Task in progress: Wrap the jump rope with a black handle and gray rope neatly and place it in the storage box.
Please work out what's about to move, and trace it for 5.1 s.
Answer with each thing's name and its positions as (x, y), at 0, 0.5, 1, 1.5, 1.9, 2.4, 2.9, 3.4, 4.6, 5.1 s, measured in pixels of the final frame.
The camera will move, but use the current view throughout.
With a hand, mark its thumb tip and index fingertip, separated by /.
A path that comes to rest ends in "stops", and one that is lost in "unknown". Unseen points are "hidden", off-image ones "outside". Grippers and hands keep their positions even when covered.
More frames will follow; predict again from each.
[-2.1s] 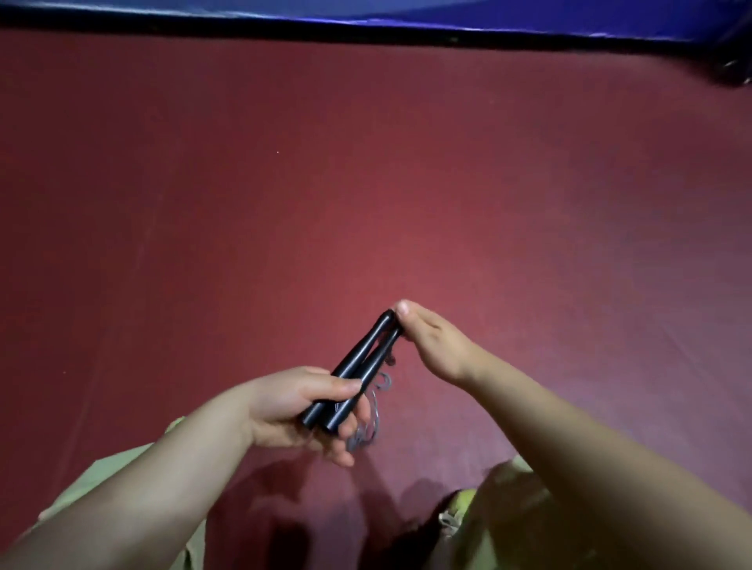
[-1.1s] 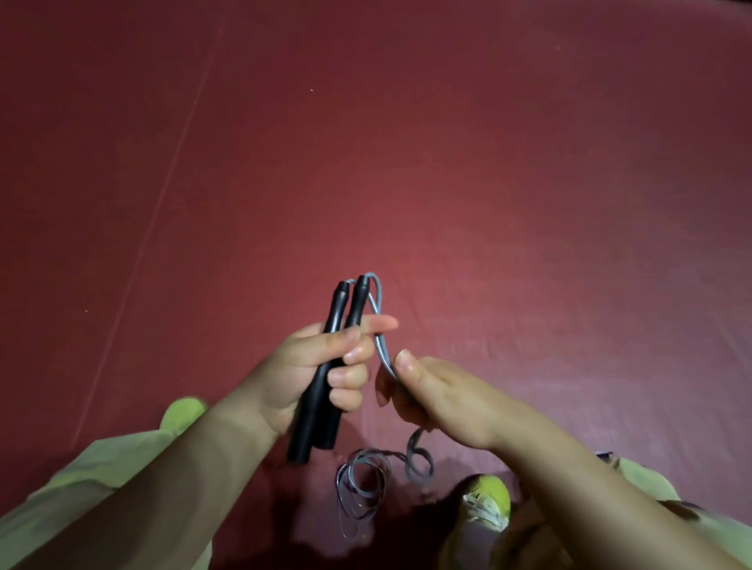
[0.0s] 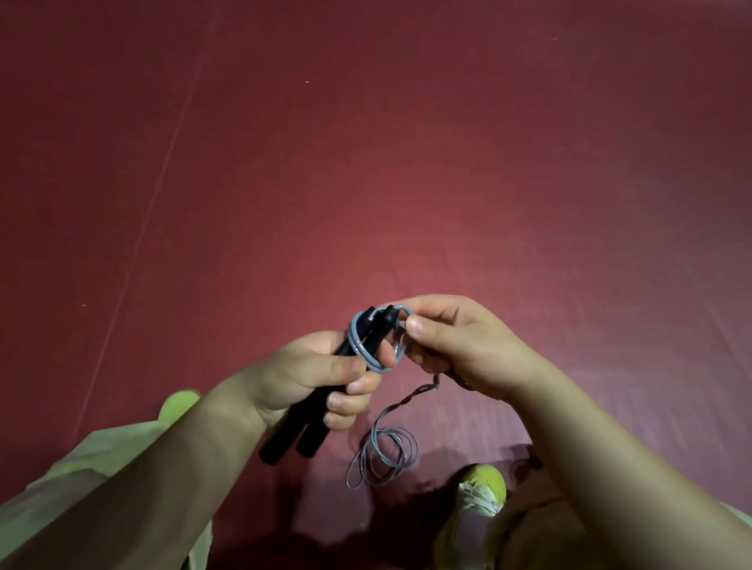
gray jump rope with black handles: (347, 367) (349, 357) (336, 359) (400, 440) (347, 359) (353, 370) (364, 336) (363, 357) (376, 348) (365, 353)
left hand: (374, 368)/(401, 364) (385, 358)/(392, 331) (363, 333)/(366, 354) (422, 446)/(420, 458) (376, 326)/(385, 351) (383, 358)/(389, 361) (377, 358)/(382, 363) (383, 378)/(377, 380) (377, 372)/(401, 378) (379, 381)/(349, 378)
right hand: (403, 319)/(374, 322) (382, 321)/(423, 350) (381, 341)/(395, 368) (394, 394)/(400, 374) (405, 301)/(391, 350) (386, 325)/(396, 354) (398, 308)/(383, 341) (387, 358)/(413, 369) (413, 267)/(382, 335) (382, 308)/(378, 365)

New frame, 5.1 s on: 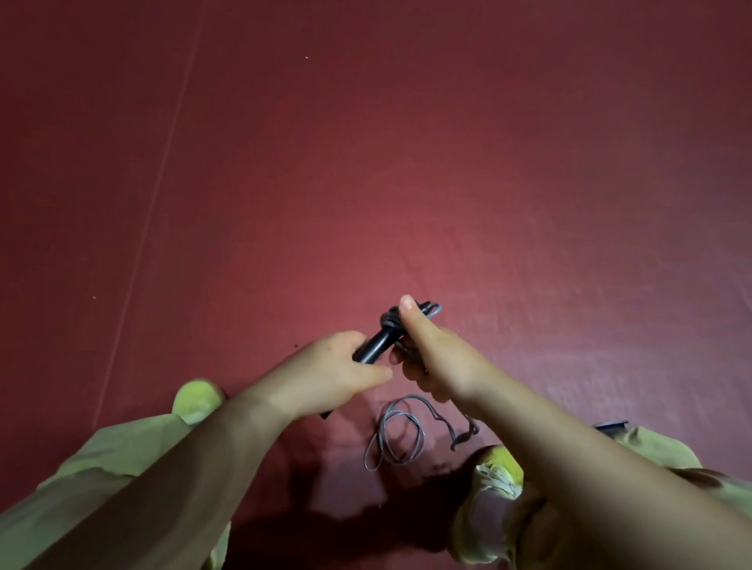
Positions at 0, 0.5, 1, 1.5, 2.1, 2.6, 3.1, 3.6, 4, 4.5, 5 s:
gray jump rope with black handles: (380, 342) (410, 337) (382, 330) (387, 325) (397, 327) (385, 326) (396, 328) (382, 333) (379, 329) (382, 326) (401, 314)
left hand: (395, 371)/(364, 368) (420, 362)/(439, 394) (371, 310)/(382, 369) (390, 341)/(367, 324) (385, 317)/(415, 372) (389, 337)/(361, 357) (377, 314)/(416, 381) (371, 315)/(398, 380) (361, 315)/(378, 370) (381, 351)/(360, 347) (361, 298)/(419, 376)
right hand: (397, 294)/(394, 354) (425, 301)/(426, 328) (406, 295)/(398, 337) (396, 300)/(397, 333) (395, 297)/(386, 313) (391, 302)/(392, 334) (405, 311)/(404, 335) (397, 307)/(395, 335) (391, 314)/(410, 359) (383, 310)/(384, 351) (411, 293)/(401, 328)

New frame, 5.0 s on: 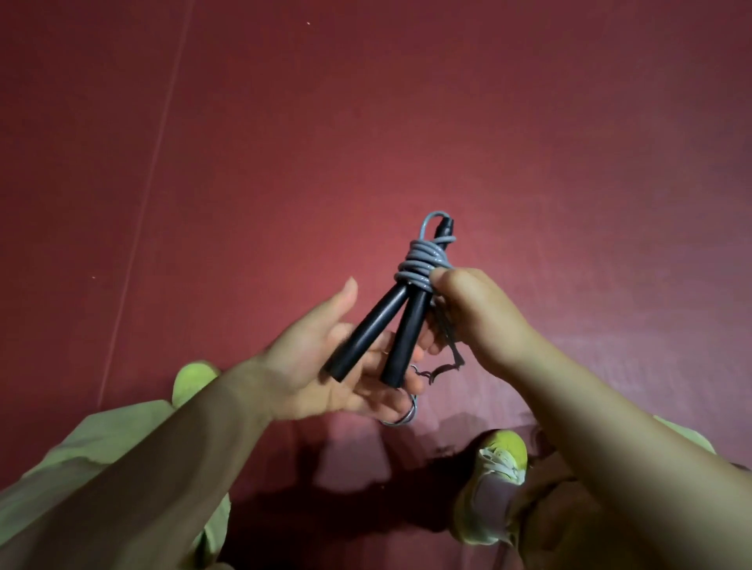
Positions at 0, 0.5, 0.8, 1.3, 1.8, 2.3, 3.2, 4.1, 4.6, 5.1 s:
gray jump rope with black handles: (408, 297) (393, 302) (393, 302) (393, 308) (393, 297) (387, 306) (409, 303) (389, 311) (390, 318) (394, 293)
left hand: (364, 280)/(426, 363) (370, 292)/(397, 357) (380, 297)/(379, 353) (397, 347)/(360, 334) (356, 282)/(393, 355) (366, 292)/(374, 357) (375, 297)/(431, 369) (366, 306)/(365, 354) (407, 363)/(365, 356) (359, 281)/(388, 358)
right hand: (419, 274)/(407, 311) (414, 277)/(406, 321) (406, 277)/(414, 336) (396, 288)/(400, 326) (401, 272)/(409, 315) (398, 291)/(404, 333) (405, 287)/(390, 308) (391, 296)/(395, 336) (383, 296)/(382, 330) (400, 265)/(401, 323)

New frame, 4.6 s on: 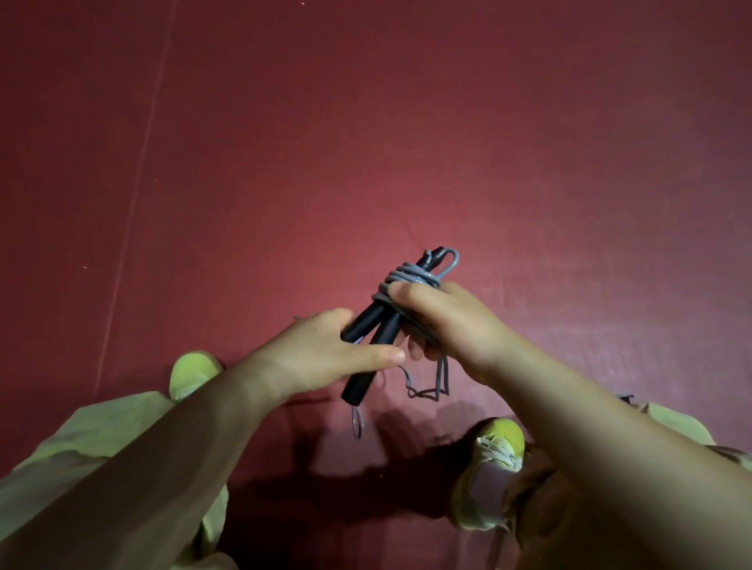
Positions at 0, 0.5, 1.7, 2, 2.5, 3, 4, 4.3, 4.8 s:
gray jump rope with black handles: (391, 308) (396, 282) (402, 290) (388, 289) (384, 299) (402, 303) (377, 313) (372, 324) (383, 307)
left hand: (410, 353)/(366, 347) (359, 270)/(390, 348) (357, 284)/(430, 365) (355, 280)/(407, 361) (378, 300)/(386, 364) (399, 339)/(381, 342) (348, 302)/(368, 372) (351, 312)/(362, 375) (372, 332)/(344, 346)
right hand: (385, 285)/(384, 320) (402, 253)/(402, 312) (410, 277)/(406, 301) (392, 255)/(388, 308) (394, 276)/(401, 333) (386, 285)/(398, 321) (378, 300)/(380, 343) (376, 310)/(393, 352) (370, 305)/(384, 333)

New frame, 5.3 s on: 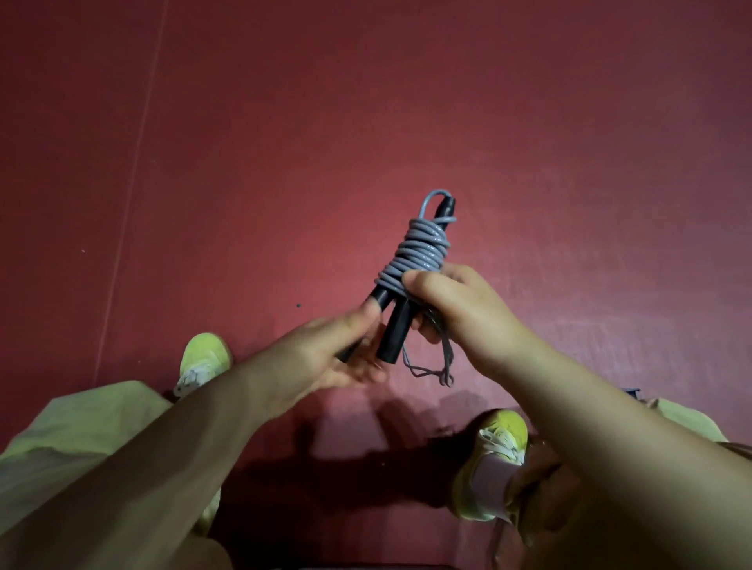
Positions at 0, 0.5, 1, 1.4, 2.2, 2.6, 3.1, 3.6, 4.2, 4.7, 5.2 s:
gray jump rope with black handles: (404, 279) (396, 277) (389, 290) (396, 289) (391, 292) (390, 289) (396, 294) (399, 283) (388, 296) (398, 307) (402, 305)
left hand: (386, 309)/(392, 339) (346, 275)/(393, 339) (359, 281)/(354, 336) (387, 324)/(358, 305) (362, 279)/(395, 350) (385, 285)/(373, 334) (381, 326)/(356, 321) (357, 267)/(420, 360) (362, 291)/(380, 350) (396, 335)/(353, 336) (358, 280)/(430, 376)
right hand: (399, 278)/(402, 302) (389, 276)/(394, 308) (385, 289)/(391, 340) (384, 286)/(391, 324) (390, 294)/(400, 332) (380, 310)/(401, 336) (381, 291)/(402, 333) (402, 283)/(410, 326) (391, 296)/(416, 341) (384, 287)/(396, 324) (401, 302)/(402, 320)

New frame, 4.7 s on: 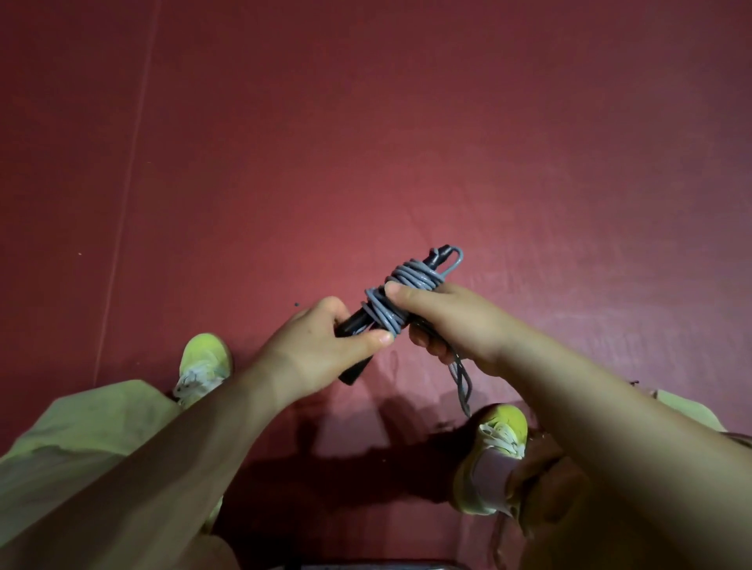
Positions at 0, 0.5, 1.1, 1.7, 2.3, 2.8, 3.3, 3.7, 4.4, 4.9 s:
gray jump rope with black handles: (394, 302) (397, 300) (382, 312) (384, 296) (389, 300) (380, 306) (386, 292) (391, 301) (382, 301) (389, 315)
left hand: (392, 330)/(349, 332) (352, 276)/(425, 370) (362, 288)/(378, 356) (385, 317)/(347, 322) (360, 273)/(416, 368) (366, 284)/(382, 343) (388, 314)/(364, 311) (342, 266)/(404, 360) (356, 280)/(382, 353) (366, 301)/(369, 362)
right hand: (379, 283)/(392, 319) (395, 296)/(397, 315) (381, 304)/(399, 337) (377, 285)/(390, 322) (393, 289)/(412, 314) (387, 287)/(401, 333) (381, 275)/(397, 316) (405, 290)/(410, 311) (393, 272)/(400, 325) (395, 286)/(405, 347)

